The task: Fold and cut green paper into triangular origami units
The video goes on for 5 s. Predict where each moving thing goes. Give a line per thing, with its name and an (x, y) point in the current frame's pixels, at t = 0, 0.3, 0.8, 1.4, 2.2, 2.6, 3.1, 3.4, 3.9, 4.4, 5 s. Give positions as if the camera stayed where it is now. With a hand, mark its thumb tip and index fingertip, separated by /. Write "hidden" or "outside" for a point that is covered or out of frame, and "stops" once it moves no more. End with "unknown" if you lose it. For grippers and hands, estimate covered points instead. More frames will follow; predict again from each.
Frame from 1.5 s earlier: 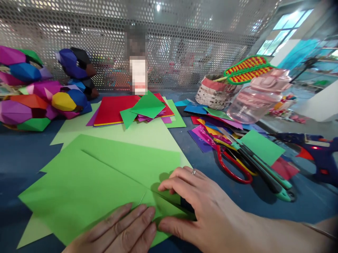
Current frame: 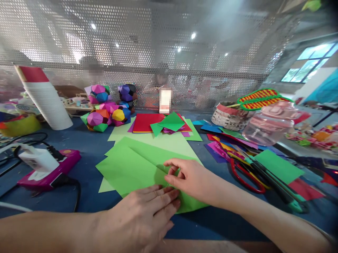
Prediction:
green paper strip with folded end: (147, 171) (145, 167) (161, 133) (140, 126) (131, 119) (121, 118) (122, 120) (116, 117) (129, 120) (128, 118) (119, 111)
left hand: (174, 224)/(186, 206) (171, 222)/(183, 208) (162, 155)/(160, 153) (146, 139)/(143, 136) (140, 138)/(142, 134) (144, 143)/(142, 142) (147, 143)/(144, 143) (152, 151)/(146, 142) (152, 146)/(148, 140) (147, 142)/(144, 137) (142, 139)/(138, 133)
right hand: (165, 178)/(162, 166) (168, 181)/(179, 186) (177, 144)/(185, 153) (164, 162)/(174, 166) (169, 160)/(178, 160) (176, 153)/(184, 161) (177, 149)/(184, 157) (176, 148)/(183, 157) (174, 150)/(182, 147) (177, 151)/(183, 143) (173, 150)/(176, 154)

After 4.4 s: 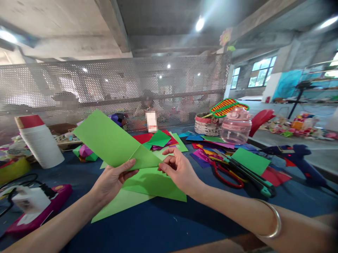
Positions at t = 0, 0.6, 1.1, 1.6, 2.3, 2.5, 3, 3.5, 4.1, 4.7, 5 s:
green paper strip with folded end: (115, 144) (107, 140) (106, 139) (113, 142) (138, 150) (139, 152) (141, 159) (143, 167) (143, 167) (143, 171) (143, 171)
left hand: (135, 162)/(132, 157) (130, 159)/(126, 155) (132, 160)/(127, 155) (137, 166)/(136, 161) (151, 176)/(152, 181) (151, 177)/(144, 197) (139, 169)/(126, 190) (156, 200)/(166, 197) (162, 201)/(164, 205) (159, 205)/(164, 205) (159, 207)/(163, 205)
right hand: (159, 164)/(165, 156) (156, 164)/(161, 167) (160, 164)/(164, 169) (153, 170)/(158, 176) (158, 165)/(171, 170) (159, 165)/(171, 170) (160, 169)/(169, 173) (162, 175)/(164, 175) (162, 175)/(164, 169) (163, 192)/(164, 181) (165, 198)/(168, 190)

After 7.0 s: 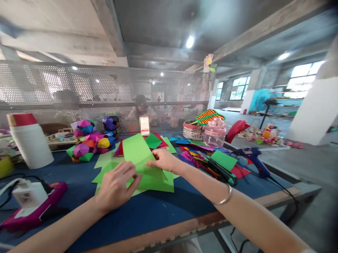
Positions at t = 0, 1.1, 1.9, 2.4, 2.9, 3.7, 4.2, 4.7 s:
green paper strip with folded end: (139, 155) (143, 142) (138, 146) (131, 165) (131, 180) (130, 183) (128, 181) (123, 184)
scissors with red and yellow handles: (200, 162) (200, 162) (200, 162) (200, 162) (200, 162) (197, 166) (140, 171) (131, 179)
left hand: (141, 175)/(136, 182) (145, 166)/(144, 170) (136, 162)/(136, 159) (140, 199)/(139, 209) (147, 190)/(151, 189) (148, 191)/(151, 178) (146, 194)/(151, 179) (146, 195)/(150, 183)
right hand: (146, 165)/(149, 163) (144, 160)/(145, 155) (147, 159)/(151, 163) (152, 168)/(153, 169) (152, 174)/(148, 169) (205, 170)/(202, 161) (148, 164)/(154, 166) (138, 174)/(144, 173)

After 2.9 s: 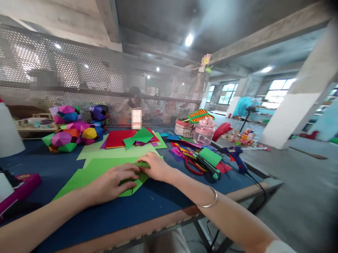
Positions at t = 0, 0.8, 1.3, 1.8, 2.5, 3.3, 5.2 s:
green paper strip with folded end: (119, 172) (117, 175) (115, 174) (110, 177) (121, 175) (116, 175) (126, 169)
scissors with red and yellow handles: (192, 162) (186, 160) (135, 161) (125, 169) (154, 153) (132, 168) (180, 162)
left hand: (135, 182)/(139, 182) (137, 184)/(141, 171) (135, 187)/(141, 172) (134, 188)/(139, 176) (134, 189)/(140, 173) (134, 188)/(139, 177) (129, 182)/(136, 160)
right hand: (141, 167)/(138, 162) (193, 165)/(191, 156) (139, 156)/(145, 158) (128, 166)/(133, 165) (150, 152)/(155, 150) (127, 166)/(134, 165) (137, 177)/(139, 167)

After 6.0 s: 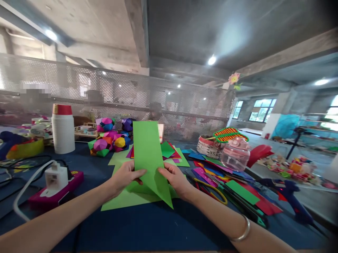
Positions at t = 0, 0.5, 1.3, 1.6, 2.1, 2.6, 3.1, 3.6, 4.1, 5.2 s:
green paper strip with folded end: (150, 156) (151, 157) (153, 152) (153, 149) (149, 151) (149, 149) (152, 153) (154, 159) (153, 161) (156, 165)
left hand: (152, 171)/(150, 169) (152, 172)/(151, 170) (147, 169)/(147, 165) (143, 167)/(144, 162) (140, 168)/(140, 166) (142, 168)/(142, 168) (151, 170)/(151, 170) (153, 174)/(153, 176) (154, 180)/(154, 180) (158, 191)/(152, 198)
right hand: (156, 169)/(156, 172) (157, 170)/(156, 171) (158, 170)/(156, 170) (161, 169)/(162, 170) (161, 169)/(159, 166) (155, 172)/(154, 167) (156, 168)/(155, 173) (169, 156)/(166, 167) (166, 160)/(167, 172) (165, 160)/(172, 172)

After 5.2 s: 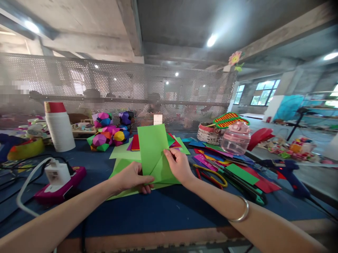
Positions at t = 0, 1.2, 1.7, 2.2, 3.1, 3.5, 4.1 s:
green paper strip with folded end: (155, 155) (155, 154) (152, 162) (148, 171) (151, 176) (150, 177) (150, 173)
scissors with red and yellow handles: (207, 172) (207, 172) (207, 172) (207, 172) (207, 172) (203, 174) (189, 165)
left hand: (158, 179)/(154, 186) (161, 182)/(150, 194) (158, 194)/(140, 203) (162, 183)/(162, 186) (162, 186)/(162, 183) stops
right hand: (164, 150)/(172, 161) (165, 150)/(173, 158) (161, 157)/(171, 164) (160, 168)/(163, 174) (194, 168)/(193, 173) (202, 179)/(201, 172) (186, 160)/(184, 159)

